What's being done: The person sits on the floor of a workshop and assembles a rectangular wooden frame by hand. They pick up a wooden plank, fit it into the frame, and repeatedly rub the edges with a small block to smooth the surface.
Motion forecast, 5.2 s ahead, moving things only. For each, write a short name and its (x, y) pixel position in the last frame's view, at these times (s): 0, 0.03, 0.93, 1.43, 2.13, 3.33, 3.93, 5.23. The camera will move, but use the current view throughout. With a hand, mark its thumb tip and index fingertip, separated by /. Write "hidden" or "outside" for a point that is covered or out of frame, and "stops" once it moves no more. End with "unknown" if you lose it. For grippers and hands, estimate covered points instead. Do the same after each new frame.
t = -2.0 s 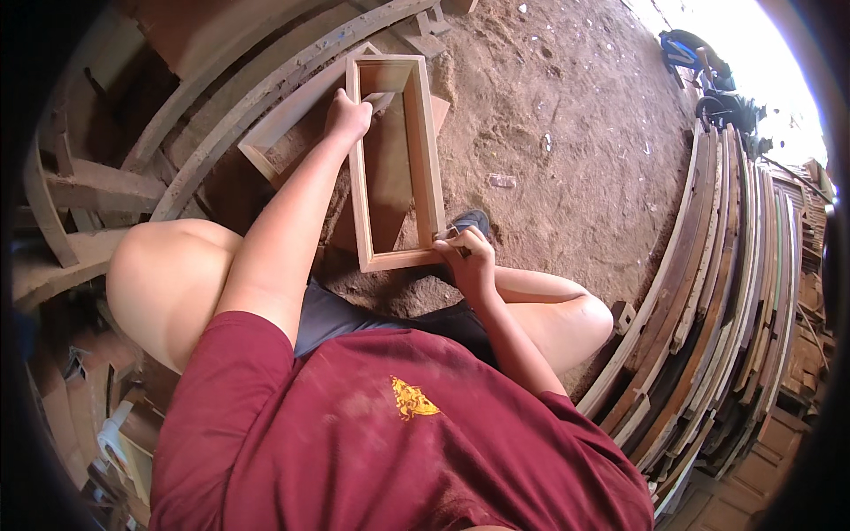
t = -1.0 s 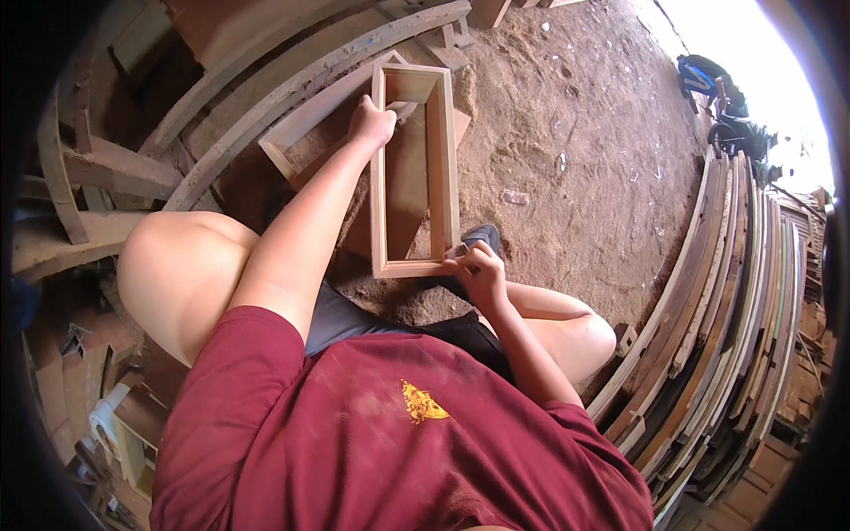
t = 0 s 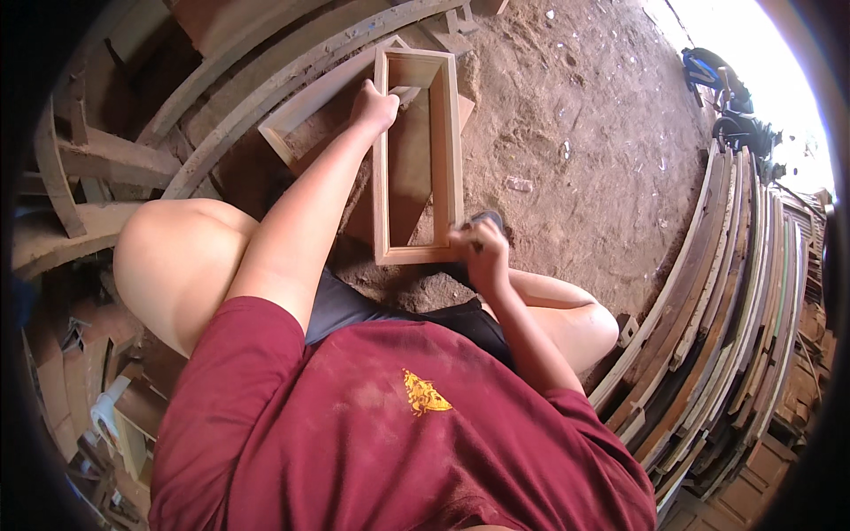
light wooden drawer box: (417, 157) (416, 156) (418, 157) (418, 155) (419, 155) (419, 157) (417, 155) (385, 129)
small sanding block: (465, 230) (464, 237) (457, 206) (453, 98) (461, 115) (452, 92) (464, 229) (489, 207)
left hand: (391, 98)/(369, 85) (393, 98)/(368, 84) (392, 100)/(369, 85) (394, 102)/(375, 92) (392, 101)/(376, 88) (391, 100)/(371, 87) (401, 91)/(362, 68) (369, 89)/(379, 111)
right hand: (454, 237)/(467, 242) (453, 245)/(467, 250) (454, 195)/(463, 203) (448, 82)/(458, 92) (459, 94)/(463, 102) (432, 89)/(466, 75) (450, 234)/(462, 213) (489, 209)/(479, 202)

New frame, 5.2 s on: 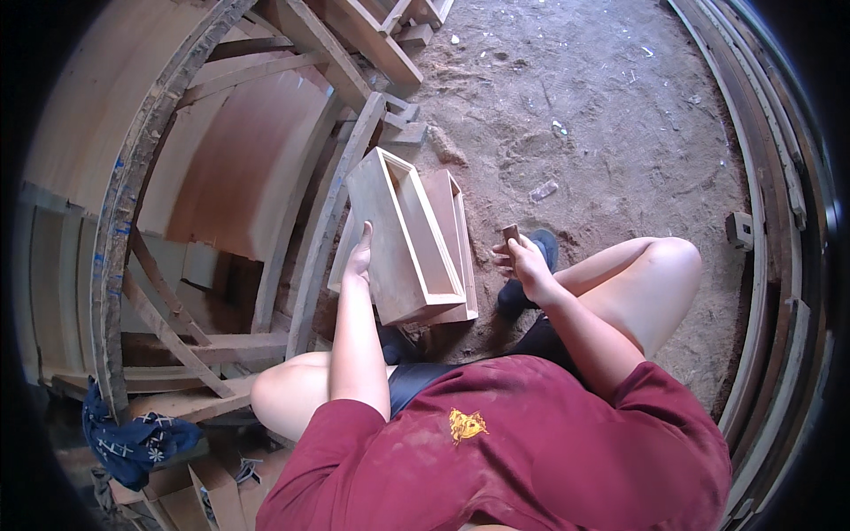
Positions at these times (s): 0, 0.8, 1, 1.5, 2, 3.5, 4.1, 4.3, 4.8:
light wooden drawer box: (404, 236) (347, 238) (352, 236) stops
left hand: (365, 223)/(391, 228) (375, 243)/(355, 237) (383, 241)/(368, 241) (387, 225)/(373, 222) (370, 186)/(356, 192) (289, 525)/(300, 528) outside outside outside
right hand: (510, 237)/(503, 237) (510, 240)/(503, 238) (516, 242)/(509, 241) (505, 251)/(506, 257) (505, 228)/(492, 213) (453, 144)/(455, 142) (480, 134)/(487, 130) (468, 136)/(473, 130) (478, 136)/(482, 130)

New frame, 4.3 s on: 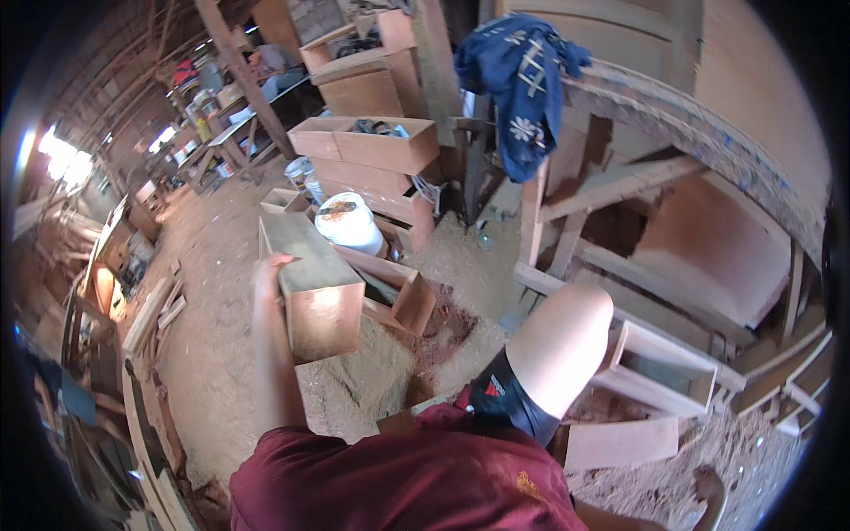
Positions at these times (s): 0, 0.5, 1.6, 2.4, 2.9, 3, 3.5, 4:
light wooden drawer box: (308, 284) (382, 273) (692, 418) (638, 432) (633, 445) (632, 444) (627, 440) (631, 433)
left hand: (284, 261)/(288, 259) (318, 264)/(366, 250) (695, 400)/(707, 392) (618, 451)/(637, 437) (625, 464)/(647, 438) (630, 448)/(656, 426) (628, 421)/(632, 406) (641, 421)/(657, 400)
right hand: (693, 471)/(695, 473) (694, 483)/(696, 484) (681, 517)/(685, 514) (674, 523)/(674, 524) (687, 510)/(682, 515) (689, 505)/(686, 507) (686, 505)/(686, 510) (681, 511)/(681, 515)

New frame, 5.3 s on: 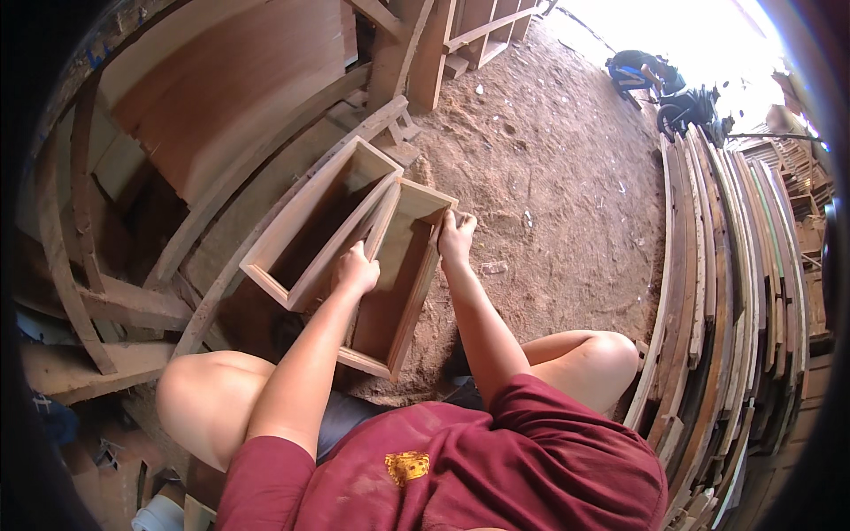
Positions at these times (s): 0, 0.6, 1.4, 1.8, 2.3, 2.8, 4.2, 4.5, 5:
light wooden drawer box: (392, 279) (394, 274) (397, 282) (401, 280) (395, 280) (387, 280) (413, 281) stops
small sanding block: (442, 231) (450, 210) (440, 268) (452, 230) (438, 274) hidden (456, 237) (452, 267) (454, 268)
left hand: (370, 261)/(356, 241) (379, 262)/(358, 240) (379, 272)/(366, 252) (379, 270)/(366, 250) (383, 264)/(366, 252) (371, 272)/(351, 246) (391, 271)/(373, 255) stops
right hand: (447, 209)/(457, 211) (456, 189)/(464, 186) (443, 240)/(446, 231) (451, 215)/(463, 210) (448, 259)/(439, 256) (433, 247)/(415, 262) (449, 221)/(464, 226) (444, 254)/(465, 246) (450, 250)/(458, 248)

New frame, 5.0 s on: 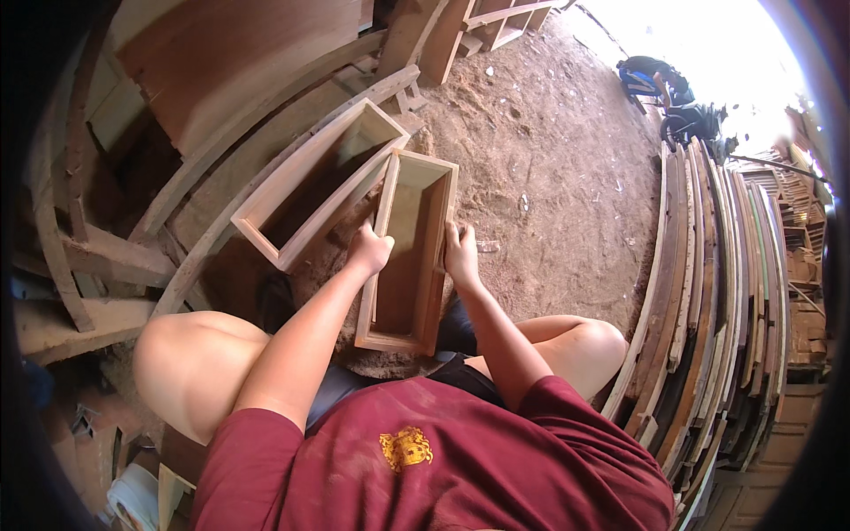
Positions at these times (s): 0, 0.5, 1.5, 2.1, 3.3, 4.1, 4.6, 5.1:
small sanding block: (452, 242) (450, 228) (450, 230) (449, 198) (447, 183) (454, 177) (461, 178) (451, 232)
right hand: (450, 223)/(458, 222) (450, 212)/(454, 214) (451, 211)/(455, 207) (452, 179)/(453, 181) (452, 167)/(455, 168) (461, 161)/(460, 166) (461, 160)/(462, 164) (453, 211)/(460, 207)

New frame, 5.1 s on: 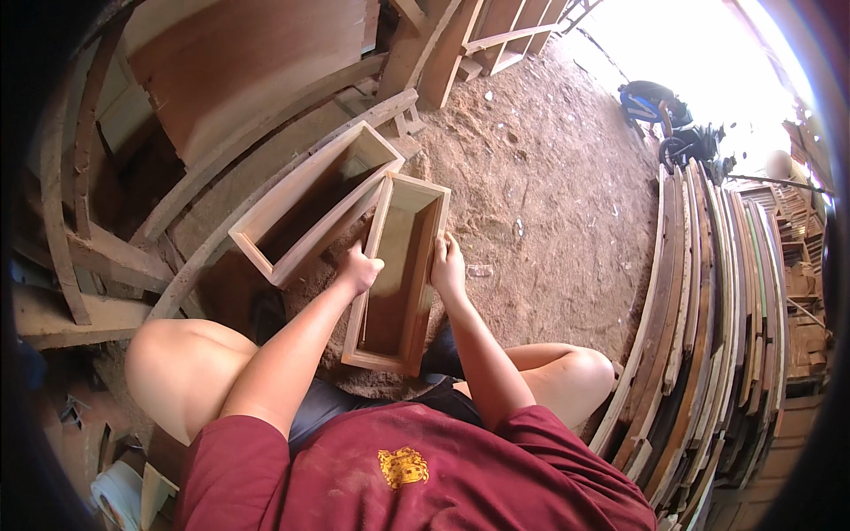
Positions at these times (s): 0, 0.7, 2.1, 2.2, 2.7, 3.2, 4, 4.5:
small sanding block: (440, 255) (438, 246) (455, 206) (448, 201) (443, 255) (442, 250) (462, 240) (462, 235)
right hand: (441, 234)/(448, 230) (438, 230)/(448, 227) (451, 187)/(447, 196) (449, 184)/(445, 193) (441, 237)/(449, 228) (439, 231)/(449, 226) (457, 217)/(456, 228) (470, 234)/(466, 229)

